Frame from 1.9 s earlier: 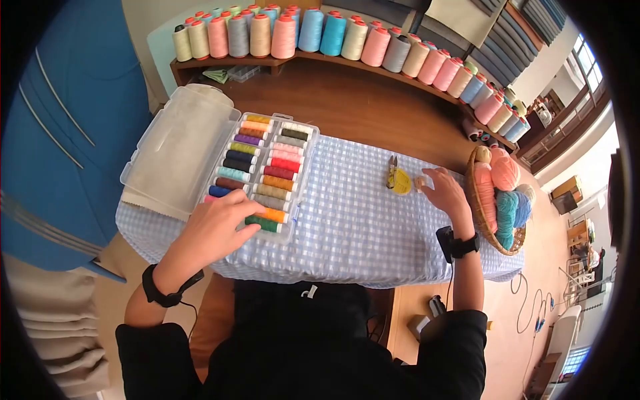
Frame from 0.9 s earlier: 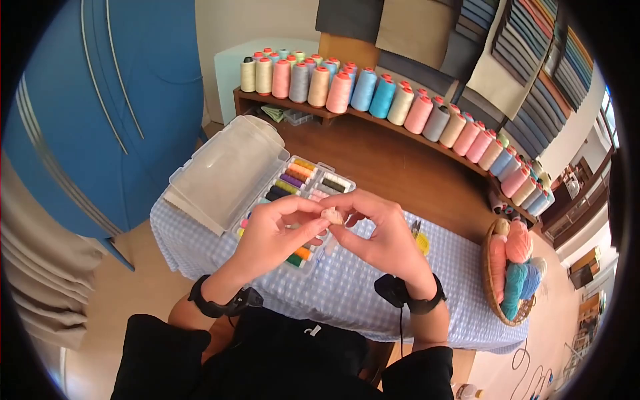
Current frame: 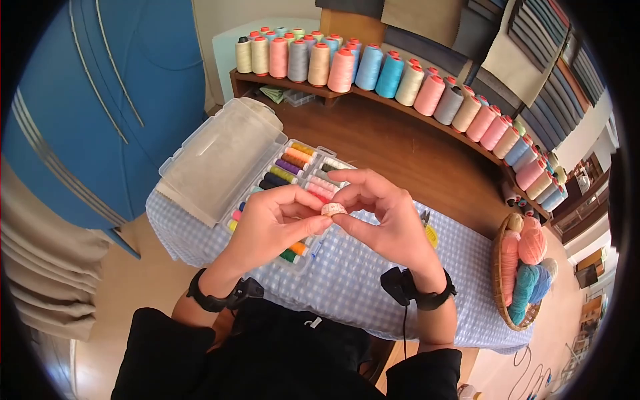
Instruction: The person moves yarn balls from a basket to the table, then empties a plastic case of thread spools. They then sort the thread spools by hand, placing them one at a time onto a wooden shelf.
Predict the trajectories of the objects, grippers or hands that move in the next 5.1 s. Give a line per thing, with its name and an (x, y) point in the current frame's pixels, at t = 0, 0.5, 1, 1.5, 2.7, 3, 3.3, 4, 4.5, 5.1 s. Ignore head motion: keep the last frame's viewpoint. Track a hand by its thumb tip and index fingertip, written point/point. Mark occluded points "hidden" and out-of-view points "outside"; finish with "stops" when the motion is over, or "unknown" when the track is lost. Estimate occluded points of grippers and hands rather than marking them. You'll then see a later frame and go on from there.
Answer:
small rolled measuring tape: (333, 210) (329, 208) (332, 208) (330, 213) (324, 222) (311, 232) (285, 189) (297, 188) stops
round yellow needle case: (430, 236) (430, 236) (430, 236) (430, 236) (430, 236) (430, 236) (430, 236) (430, 236) (430, 236) (409, 214)
thread snips: (425, 218) (425, 218) (425, 218) (425, 218) (425, 218) (425, 218) (425, 218) (425, 218) (425, 218) (411, 198)
left hand: (324, 221)/(326, 207) (317, 219)/(318, 211) (318, 223)/(322, 213) (316, 222)/(321, 212) (314, 227)/(315, 217) (302, 239)/(303, 231) (281, 192)/(281, 189) (298, 192)/(291, 190) (265, 218)/(263, 211) (222, 222)/(222, 215)
right hand: (336, 218)/(331, 179) (337, 223)/(334, 188) (333, 218)/(333, 186) (325, 223)/(322, 186) (323, 230)/(315, 183) (321, 239)/(309, 192) (365, 200)/(365, 168) (422, 188)/(423, 167) (423, 226)/(438, 222) (410, 210)/(413, 198)

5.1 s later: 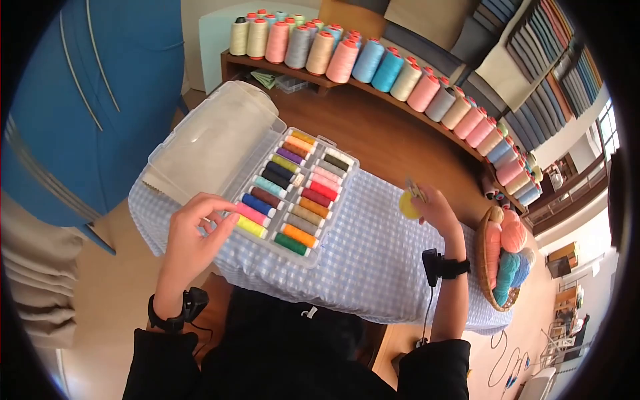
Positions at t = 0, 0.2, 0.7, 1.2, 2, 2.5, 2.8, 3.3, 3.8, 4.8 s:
round yellow needle case: (410, 205) (359, 174) (322, 167) (319, 169) (349, 186) stops
thread snips: (416, 191) (359, 154) (306, 157) (302, 160) (299, 222) (285, 216) (292, 214) (298, 168) stops
left hand: (235, 217)/(234, 210) (232, 219)/(231, 209) (205, 210)/(202, 198) (183, 201)/(181, 194) (221, 190)/(219, 164) (273, 178)/(283, 167) (279, 172)/(280, 166) (292, 174)/(282, 168) (167, 150)/(146, 129) (303, 270)/(295, 242)
right hand: (408, 201)/(409, 190) (365, 164)/(356, 156) (327, 155)/(313, 150) (322, 155)/(314, 153) (304, 217)/(296, 214) (305, 226)/(297, 218) (319, 220)/(314, 208) (303, 212)/(303, 187) (331, 239)/(330, 218) (358, 155)/(356, 152)

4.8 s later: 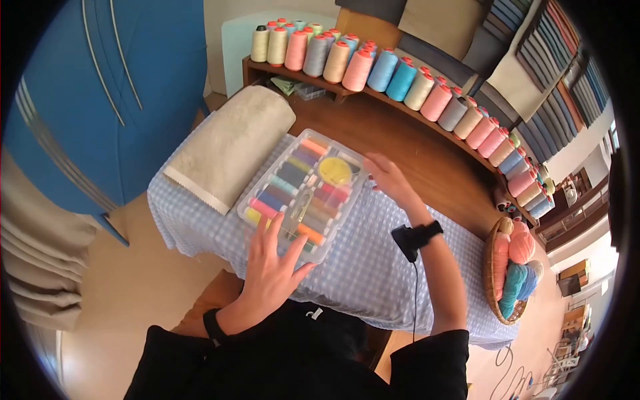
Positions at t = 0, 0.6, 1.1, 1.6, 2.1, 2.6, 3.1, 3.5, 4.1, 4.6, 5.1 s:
clear plastic case of thread spools: (305, 195) (332, 181) (333, 176) (332, 176) (331, 176) (330, 177) (334, 177) (335, 178) (345, 115) stops
left hand: (309, 266)/(303, 237) (287, 212)/(289, 196) (290, 199)/(299, 193) (295, 197)/(306, 188) (292, 199)/(305, 190) (293, 200)/(305, 189) (289, 197)/(296, 187) (309, 205)/(309, 182) (341, 161)/(347, 133) (357, 234)/(363, 194) (344, 221)/(350, 182)
right hand: (369, 161)/(368, 158) (380, 230)/(389, 216) (354, 222)/(347, 221) (354, 232)/(356, 233) (367, 224)/(363, 210) (365, 226)/(364, 208) (369, 223)/(366, 209) (388, 235)/(388, 211) (484, 320)/(486, 326) (511, 309)/(517, 301) (517, 299)/(521, 296)

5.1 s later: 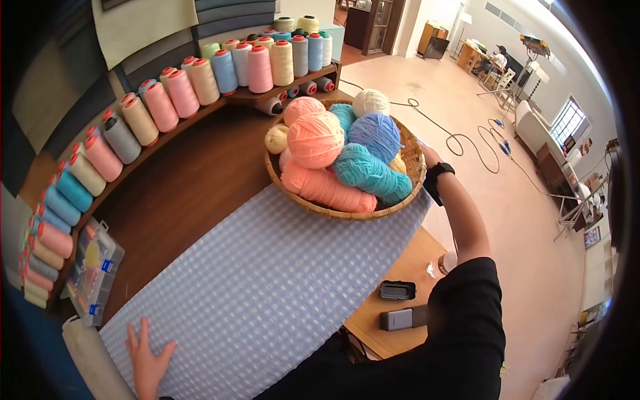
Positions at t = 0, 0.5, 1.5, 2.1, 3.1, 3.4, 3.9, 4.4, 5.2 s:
peach yarn ball: (315, 139) (315, 139) (126, 197) (112, 213) stops
teal yarn skein: (371, 173) (371, 173) (371, 173) (297, 164) (127, 199) stops
blue yarn ball: (374, 137) (374, 137) (374, 137) (374, 137) (374, 137) (364, 147) (163, 208) (123, 225) (123, 225)
cream yarn ball: (371, 104) (371, 104) (371, 104) (371, 104) (371, 104) (371, 104) (371, 104) (283, 155) (150, 254)
left hand: (174, 350)/(142, 319) (159, 349)/(132, 313) (129, 272)/(129, 257) (126, 276)/(125, 258) (128, 272)/(120, 253) (144, 279)/(142, 276) (147, 283)/(142, 274) (145, 281)/(137, 265) (150, 262)/(135, 239)
right hand: (404, 145)/(404, 133) (383, 104)/(384, 91) (133, 210)/(143, 188) (286, 163)/(277, 124) (327, 147)/(331, 117) (363, 159)/(364, 115) (185, 198)/(187, 152) (298, 136)/(305, 100) (189, 216)/(175, 184)

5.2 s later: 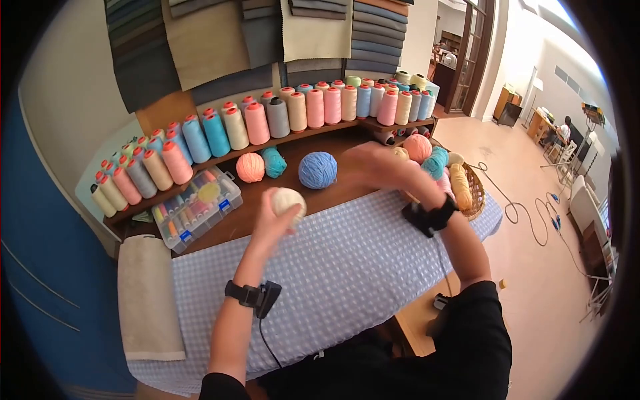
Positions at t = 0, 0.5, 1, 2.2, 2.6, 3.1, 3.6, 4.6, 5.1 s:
cream yarn ball: (288, 204) (251, 197) stops
teal yarn skein: (435, 162) (429, 142) (288, 195) stops
peach yarn ball: (417, 148) (417, 148) (417, 148) (417, 148) (417, 148) (417, 148) (416, 148) (322, 143) (323, 143)
long beige yarn skein: (400, 153) (400, 153) (400, 153) (400, 153) (400, 153) (400, 153) (400, 153) (400, 153) (418, 153)
left hand: (297, 204)/(283, 188) (281, 216)/(264, 197) (282, 214)/(267, 200) (291, 220)/(277, 205) stops
right hand: (355, 178)/(349, 157) (422, 151)/(422, 139) (311, 212)/(305, 198) (332, 147)/(331, 140) (403, 168)/(409, 155) (403, 171)/(405, 151) (410, 140)/(413, 134) (331, 146)/(335, 136) (399, 171)/(394, 154)

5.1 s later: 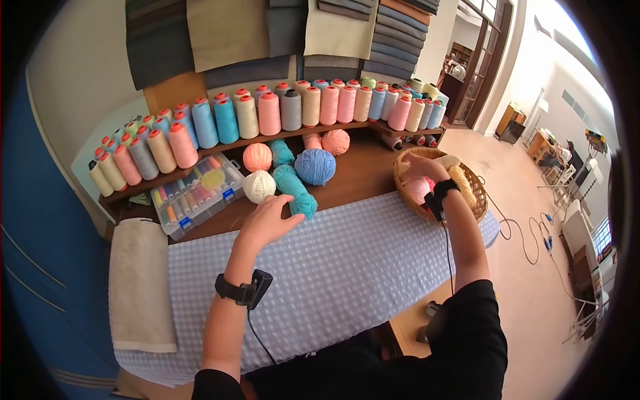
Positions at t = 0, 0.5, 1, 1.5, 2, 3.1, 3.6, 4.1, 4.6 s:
long beige yarn skein: (432, 162) (396, 115) (342, 168) stops
light pink yarn ball: (418, 189) (418, 189) (418, 189) (407, 167) (397, 147) (377, 146) stops
coral red yarn skein: (434, 198) (434, 198) (434, 198) hidden hidden (431, 194) (348, 201) (345, 233) (344, 227)
light pink yarn skein: (445, 189) (445, 189) (445, 189) (445, 189) (445, 189) (444, 183) (369, 177) (380, 187) (377, 182)
yellow yarn skein: (462, 186) (462, 186) (462, 186) (462, 186) (462, 186) (462, 186) (462, 186) (462, 186) (451, 192)
left hand: (302, 217)/(288, 195) (302, 217)/(288, 195) (303, 217)/(289, 198) (303, 220)/(289, 197) (303, 222)/(290, 198) (305, 222)/(291, 201) (317, 230)/(305, 198) (350, 259)/(357, 237) (356, 270)/(366, 252)
right hand: (406, 177)/(402, 159) (424, 102)/(419, 95) (366, 177)/(358, 162) (394, 160)/(390, 150) (391, 157)/(400, 133) (431, 202)/(445, 176) (356, 213)/(377, 201) (367, 184)/(368, 181) (448, 199)/(449, 198)

